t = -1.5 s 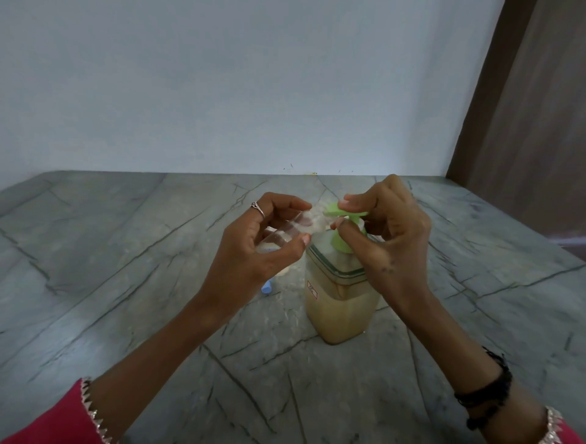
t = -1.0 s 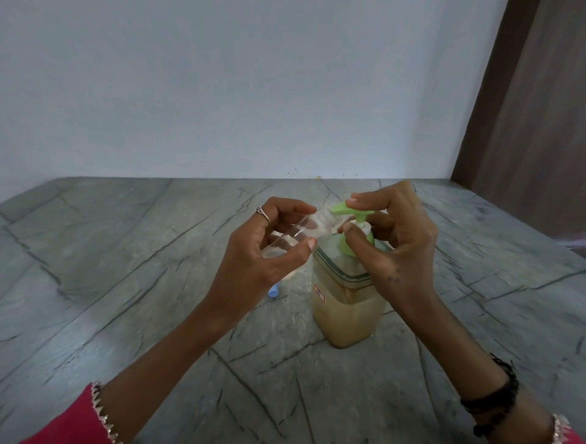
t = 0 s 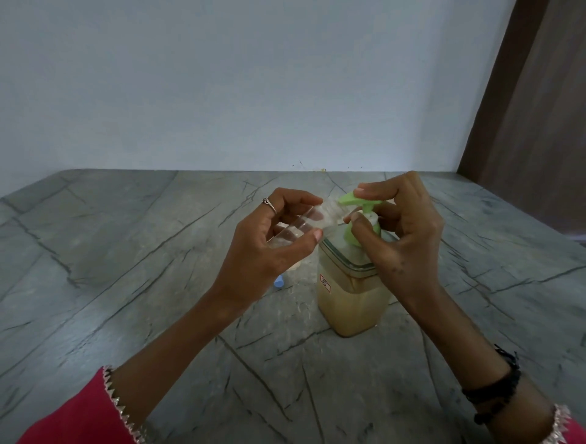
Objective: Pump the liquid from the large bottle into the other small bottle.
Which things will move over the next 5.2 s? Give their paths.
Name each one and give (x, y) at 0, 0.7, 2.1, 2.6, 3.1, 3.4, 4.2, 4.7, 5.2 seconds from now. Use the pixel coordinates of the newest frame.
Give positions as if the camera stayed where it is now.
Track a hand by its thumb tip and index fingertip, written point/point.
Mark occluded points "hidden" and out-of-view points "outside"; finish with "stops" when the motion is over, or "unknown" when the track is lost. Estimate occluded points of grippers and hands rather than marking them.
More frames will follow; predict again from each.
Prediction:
right hand: (354, 208)/(360, 192) (357, 208)/(361, 186) (354, 207)/(360, 192) (354, 204)/(359, 204) (357, 207)/(361, 189) (357, 203)/(363, 202) (358, 187)/(333, 228) (350, 202)/(340, 213) (356, 193)/(330, 209)

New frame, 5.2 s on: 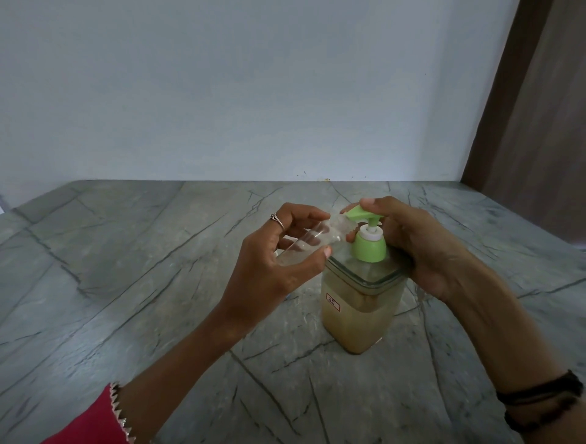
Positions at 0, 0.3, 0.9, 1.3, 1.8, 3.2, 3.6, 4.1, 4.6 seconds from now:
right hand: (361, 205)/(336, 220) (357, 215)/(350, 230) (362, 210)/(333, 216) (363, 211)/(342, 218) (362, 215)/(353, 233) (363, 206)/(345, 227) (365, 207)/(354, 216) (389, 207)/(363, 211) (380, 225)/(364, 204)

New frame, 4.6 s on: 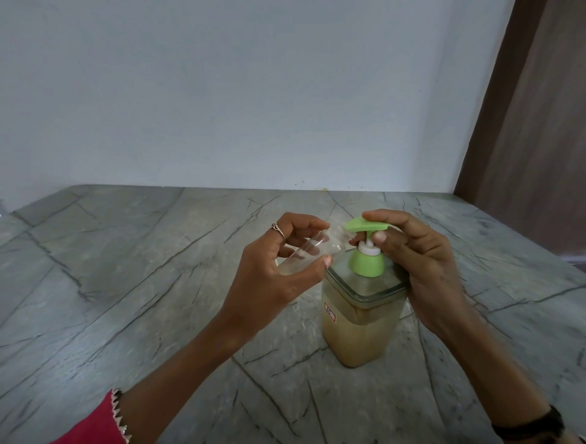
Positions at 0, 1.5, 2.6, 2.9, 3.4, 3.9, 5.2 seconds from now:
left hand: (332, 256)/(329, 225) (317, 251)/(318, 222) (319, 253)/(321, 224) (319, 251)/(321, 223) (320, 255)/(322, 227) (319, 252)/(319, 224) (317, 252)/(317, 223)
right hand: (377, 233)/(362, 214) (344, 255)/(349, 217) (339, 261)/(339, 237) (336, 258)/(346, 219) (338, 244)/(351, 232) (338, 246)/(350, 219) (338, 245)/(351, 219)

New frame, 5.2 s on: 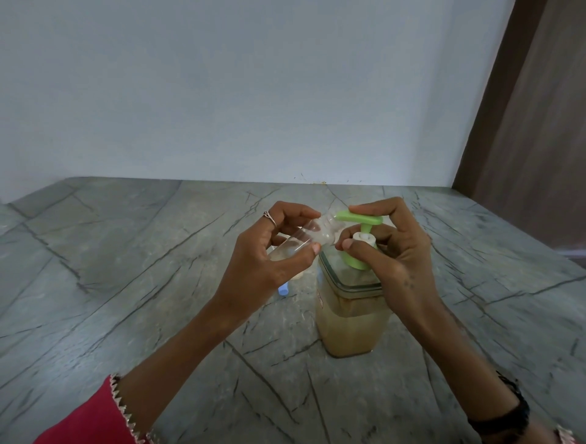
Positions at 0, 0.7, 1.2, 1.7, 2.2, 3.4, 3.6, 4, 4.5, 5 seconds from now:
right hand: (339, 237)/(353, 211) (346, 238)/(353, 210) (337, 238)/(353, 211) (340, 238)/(351, 213) (338, 236)/(356, 225) (337, 240)/(353, 227) (334, 244)/(350, 216) (339, 243)/(351, 222) (337, 241)/(354, 212) (343, 242)/(357, 228)

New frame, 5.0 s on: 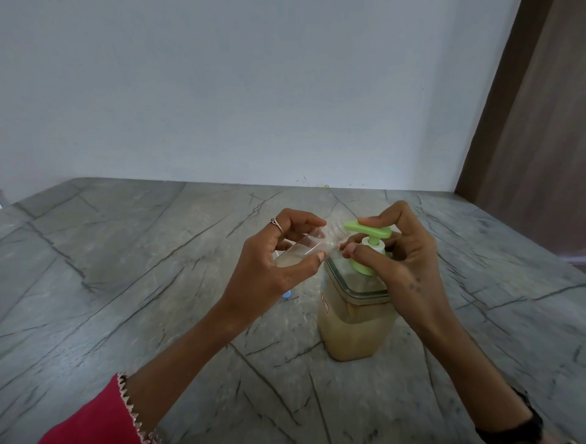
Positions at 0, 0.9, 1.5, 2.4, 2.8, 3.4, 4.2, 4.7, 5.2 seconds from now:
right hand: (347, 244)/(361, 231) (342, 241)/(358, 216) (353, 241)/(367, 222) (341, 245)/(354, 220) (348, 242)/(364, 235) (350, 244)/(358, 212) (340, 256)/(352, 228) (338, 255)/(353, 216) (338, 256)/(354, 227)

